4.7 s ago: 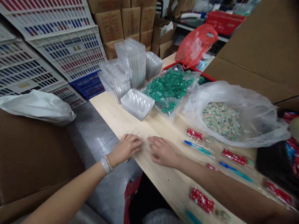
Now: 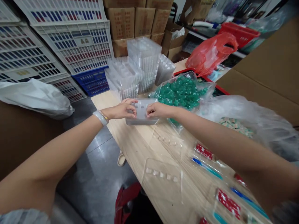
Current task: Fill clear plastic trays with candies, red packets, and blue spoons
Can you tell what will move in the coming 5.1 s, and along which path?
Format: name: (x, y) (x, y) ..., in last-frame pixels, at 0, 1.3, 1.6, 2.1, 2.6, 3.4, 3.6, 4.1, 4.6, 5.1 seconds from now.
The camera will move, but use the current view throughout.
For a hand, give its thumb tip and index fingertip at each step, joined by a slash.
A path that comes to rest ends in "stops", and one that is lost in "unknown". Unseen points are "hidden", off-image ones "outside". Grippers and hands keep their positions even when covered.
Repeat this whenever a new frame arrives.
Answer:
clear plastic tray: (143, 109) (135, 147) (134, 143) (134, 143) (134, 143) (125, 154) (124, 158) (125, 152) (125, 149) (125, 145)
clear plastic tray: hidden hidden hidden (147, 108) (147, 109) (192, 189) (192, 170) (195, 185) (194, 181) (193, 182)
left hand: (137, 118)/(135, 117) (141, 120)/(149, 102) (139, 117)/(147, 103) (139, 116)/(148, 103) (140, 117)/(147, 99) (148, 172)/(148, 149) (143, 178)/(148, 154) (140, 162)/(145, 148) (140, 159)/(149, 148) (145, 161)/(153, 150)
right hand: (148, 117)/(149, 118) (143, 166)/(140, 167) (147, 125)/(148, 124) (147, 116)/(146, 119) (147, 117)/(145, 118) (203, 211)/(197, 208) (192, 194)/(187, 190) (212, 222)/(202, 215) (209, 215)/(203, 210) (205, 213)/(198, 207)

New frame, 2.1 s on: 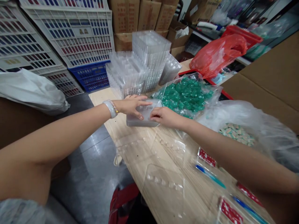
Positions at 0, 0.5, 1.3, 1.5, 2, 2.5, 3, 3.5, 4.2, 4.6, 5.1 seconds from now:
clear plastic tray: (135, 148) (135, 148) (125, 159) (124, 164) (125, 156) (124, 153) (124, 149) (118, 144) stops
clear plastic tray: (149, 109) (149, 110) (195, 199) (195, 177) (198, 195) (196, 189) (195, 191) (197, 184) stops
handful of green candies: hidden hidden hidden hidden hidden hidden hidden hidden (195, 106) (193, 103) (198, 113)
left hand: (142, 118)/(152, 104) (144, 120)/(151, 100) (150, 180)/(150, 155) (144, 187)/(150, 160) (141, 168)/(147, 153) (141, 165)/(151, 154) (146, 168)/(155, 156) (188, 164)/(194, 156) (194, 106)/(191, 104) (198, 99)/(196, 102) (200, 104)/(206, 107)
right hand: (152, 119)/(150, 122) (151, 120)/(149, 121) outside/(202, 222) (197, 207)/(191, 200) outside outside/(207, 223) outside/(202, 220) (258, 183)/(243, 173) (208, 110)/(203, 104) (202, 107)/(198, 104) (209, 103)/(205, 105)

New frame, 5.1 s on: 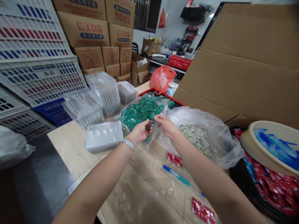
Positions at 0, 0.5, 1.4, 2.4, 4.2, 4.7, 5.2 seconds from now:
handful of green candies: (148, 128) (151, 123) (146, 116) (145, 139) (173, 209) (165, 207) (159, 205)
left hand: (148, 120)/(151, 122) (153, 122)/(153, 121) (152, 115)/(151, 118) (151, 136)/(151, 134) (177, 197)/(175, 198) unknown
right hand: (154, 118)/(153, 119) (153, 121)/(155, 123) (164, 110)/(162, 112) (187, 92)/(185, 93) (180, 205)/(175, 199) unknown

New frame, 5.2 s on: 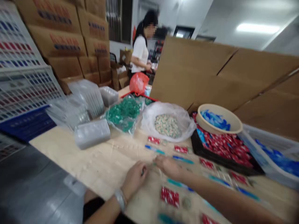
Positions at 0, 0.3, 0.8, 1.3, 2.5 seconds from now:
handful of green candies: (143, 170) (146, 173) (146, 171) (149, 161) (139, 161)
left hand: (145, 173)/(147, 174) (148, 174)/(149, 173) (150, 173)/(150, 173) (143, 145)/(154, 154) (141, 166)/(143, 158)
right hand: (157, 165)/(152, 165) (158, 163)/(154, 167) (159, 166)/(158, 165) (151, 163)/(148, 160) (155, 163)/(153, 166)

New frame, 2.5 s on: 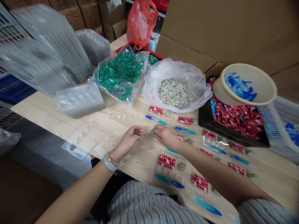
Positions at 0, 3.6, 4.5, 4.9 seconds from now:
handful of green candies: (137, 132) hidden (155, 134) (155, 134)
handful of green candies: hidden hidden (111, 65) (121, 78)
left hand: (139, 136)/(142, 129) (110, 70)/(114, 68) (111, 58)/(113, 58) (123, 68)/(124, 71)

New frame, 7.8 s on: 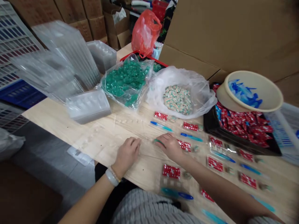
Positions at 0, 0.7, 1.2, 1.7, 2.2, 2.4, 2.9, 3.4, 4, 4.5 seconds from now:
handful of green candies: (132, 142) (139, 140) (139, 139) (139, 151) (141, 146) (135, 142) (140, 142) (144, 133) (147, 113) (146, 120)
left hand: (139, 146)/(142, 142) (142, 142)/(145, 139) (142, 136)/(146, 137) (148, 142)/(148, 142) (151, 134)/(151, 136) (142, 132)/(143, 134) (141, 132)/(145, 136) (142, 133)/(144, 132) (141, 97)/(144, 95) (146, 120)/(148, 118)
right hand: (157, 143)/(156, 142) (148, 140)/(143, 135) (145, 135)/(143, 132) (150, 139)/(145, 138) (152, 136)/(147, 132) (154, 138)/(151, 136) (147, 140)/(144, 134) (147, 132)/(147, 130) (148, 113)/(147, 113) (148, 120)/(148, 116)

